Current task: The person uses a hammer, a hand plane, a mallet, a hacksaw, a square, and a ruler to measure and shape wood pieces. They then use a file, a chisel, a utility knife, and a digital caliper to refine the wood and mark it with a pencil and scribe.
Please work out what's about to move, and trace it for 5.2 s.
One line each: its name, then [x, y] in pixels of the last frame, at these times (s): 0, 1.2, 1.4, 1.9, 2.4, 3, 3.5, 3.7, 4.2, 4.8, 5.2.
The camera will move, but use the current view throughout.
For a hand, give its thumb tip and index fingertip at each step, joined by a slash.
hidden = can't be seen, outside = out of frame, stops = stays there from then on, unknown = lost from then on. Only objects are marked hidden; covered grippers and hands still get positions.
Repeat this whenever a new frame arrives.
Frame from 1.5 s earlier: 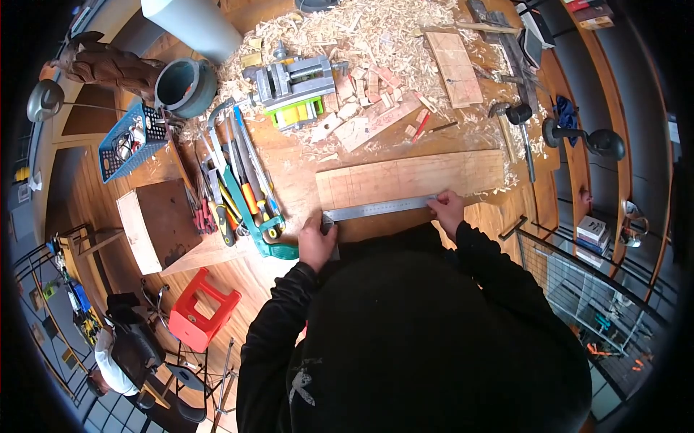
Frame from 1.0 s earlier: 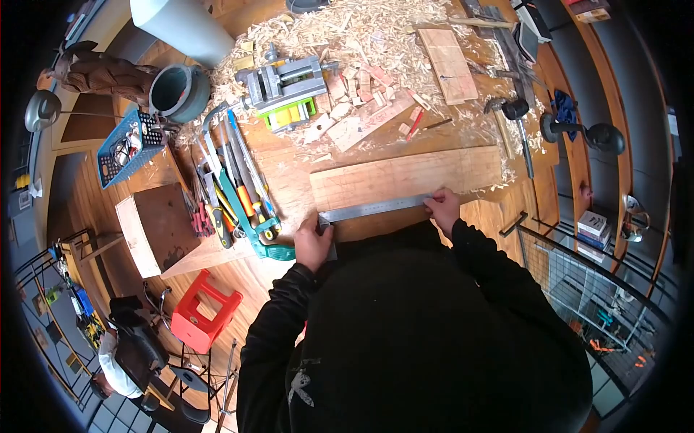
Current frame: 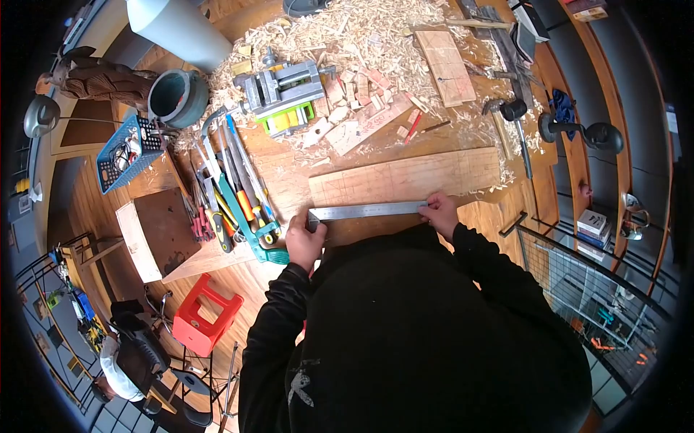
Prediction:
steel try square: [368, 210] [311, 198] [311, 196] [312, 188] [336, 217] [334, 229] stops
left hand: [320, 225]/[308, 210] [271, 172]/[274, 150] [274, 171]/[281, 146] [263, 206]/[249, 189] [331, 261]/[327, 261] [344, 262]/[349, 273] [335, 241]/[323, 232] [334, 235]/[325, 226] stops
right hand: [420, 209]/[426, 204] [356, 249]/[359, 241] [346, 247]/[347, 237] [371, 201]/[374, 200] [347, 178]/[345, 180] [322, 186]/[316, 179] stops

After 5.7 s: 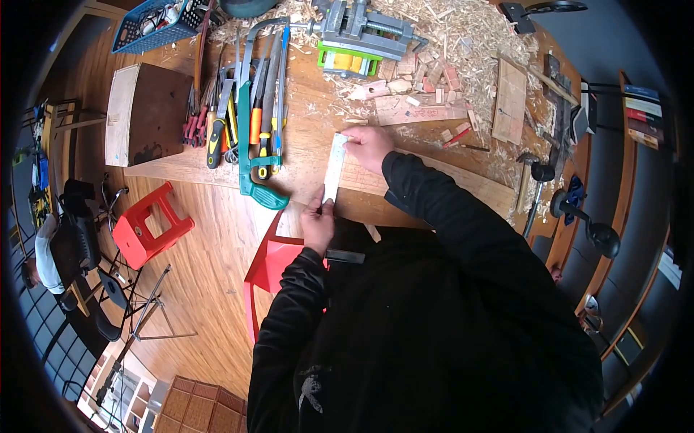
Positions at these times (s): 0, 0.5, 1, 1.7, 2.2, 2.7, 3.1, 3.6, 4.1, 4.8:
steel try square: [331, 192] [339, 195] [370, 202] [381, 204] [405, 207] [443, 213] [458, 216] [462, 217] [462, 217] [429, 207]
left hand: [329, 201]/[323, 184] [338, 205]/[332, 187] [369, 210]/[363, 194] [379, 212]/[374, 195] [404, 217]/[399, 202] [441, 223]/[436, 208] [455, 225]/[454, 212] [458, 226]/[457, 214] [460, 226]/[458, 214] [423, 219]/[423, 204]
right hand: [345, 145]/[344, 135] [355, 147]/[351, 138] [390, 157]/[383, 146] [406, 162]/[398, 150] [426, 169]/[419, 161] [461, 180]/[456, 168] [475, 186]/[472, 172] [480, 187]/[478, 174] [478, 186]/[477, 174] [453, 173]/[452, 158]

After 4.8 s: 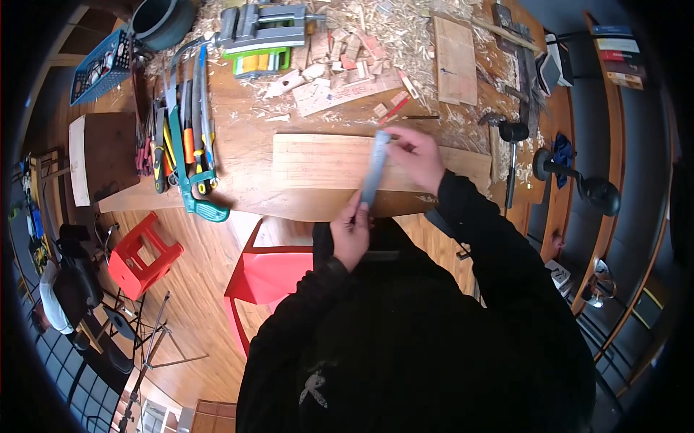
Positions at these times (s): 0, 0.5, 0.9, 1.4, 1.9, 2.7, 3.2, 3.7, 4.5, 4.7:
steel try square: [369, 193] [292, 197] [291, 195] [292, 194] [314, 200] [360, 196] [360, 197] [361, 197] [427, 199] [431, 200]
left hand: [366, 207]/[363, 190] [292, 204]/[289, 188] [293, 204]/[289, 187] [293, 204]/[291, 188] [314, 208]/[312, 191] unknown
right hand: [387, 149]/[383, 132] [291, 152]/[288, 132] [295, 151]/[291, 136] [295, 149]/[289, 134] [328, 159]/[323, 140] [369, 160]/[365, 137] [370, 159]/[365, 138] [371, 159]/[363, 138] [441, 170]/[438, 147] [441, 170]/[437, 147]

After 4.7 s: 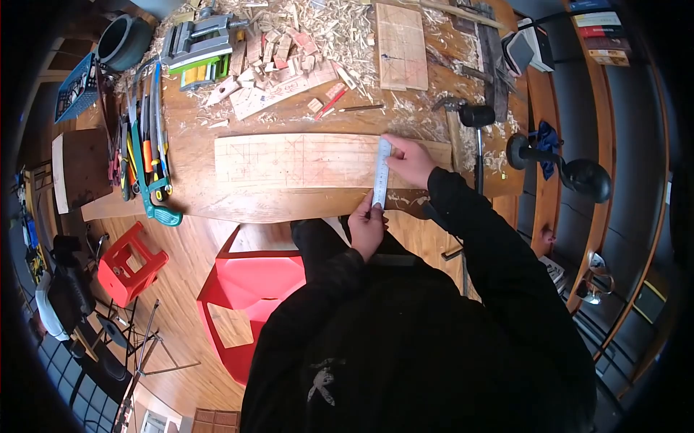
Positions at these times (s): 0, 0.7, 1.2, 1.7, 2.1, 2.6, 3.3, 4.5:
steel try square: [380, 196] [380, 195] [348, 191] [332, 188] [333, 187] [326, 185] stops
left hand: [379, 206]/[376, 188] [381, 203]/[376, 188] [342, 198]/[345, 184] [327, 190]/[327, 190] [330, 189]/[328, 192] [320, 194]/[308, 196] [310, 203]/[304, 197] [311, 203]/[311, 191]
right hand: [387, 162]/[383, 138] [388, 160]/[383, 139] [388, 165]/[388, 138] [371, 166]/[376, 140] stops

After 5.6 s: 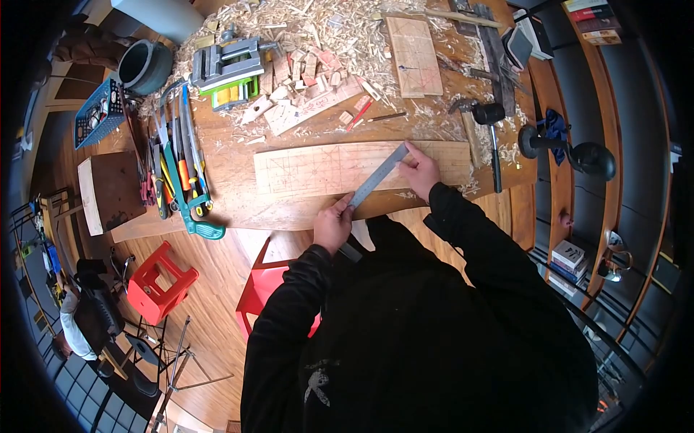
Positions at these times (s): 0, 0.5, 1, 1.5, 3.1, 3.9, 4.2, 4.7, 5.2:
steel try square: [362, 192] [347, 198] [313, 200] [307, 199] [306, 200] [309, 200] [307, 200] [301, 204] [291, 209]
left hand: [350, 207]/[350, 194] [333, 216]/[335, 205] [300, 216]/[301, 204] stops
right hand: [399, 166]/[406, 143] [383, 174]/[390, 148] [354, 171]/[357, 145] [354, 172]/[354, 143] [352, 173]/[351, 142] [353, 173]/[352, 143] [352, 173]/[352, 143] [337, 181]/[340, 145] [335, 185]/[336, 150]

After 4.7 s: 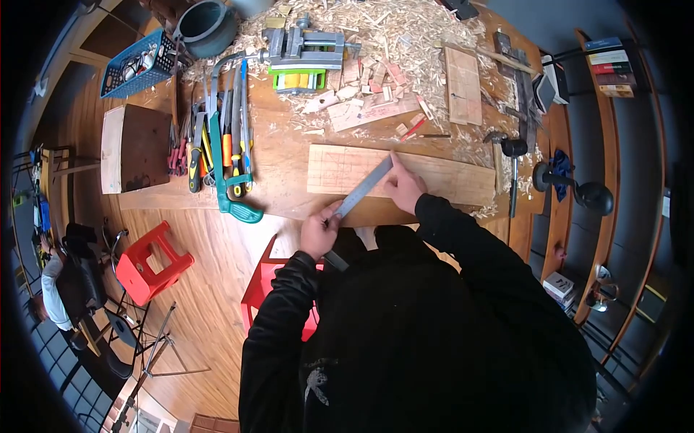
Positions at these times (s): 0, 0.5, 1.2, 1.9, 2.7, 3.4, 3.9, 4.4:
steel try square: [350, 201] [338, 205] [318, 196] [304, 201] [305, 205] [310, 207] stops
left hand: [337, 216]/[340, 204] [327, 222]/[327, 210] [309, 212]/[309, 200] [295, 220]/[294, 207] [297, 221]/[296, 209] [310, 228]/[304, 216] stops
right hand: [389, 184]/[395, 153] [387, 188]/[391, 156] [380, 184]/[383, 152] [345, 180]/[342, 148] [341, 177]/[339, 146] [322, 170]/[315, 142] stops

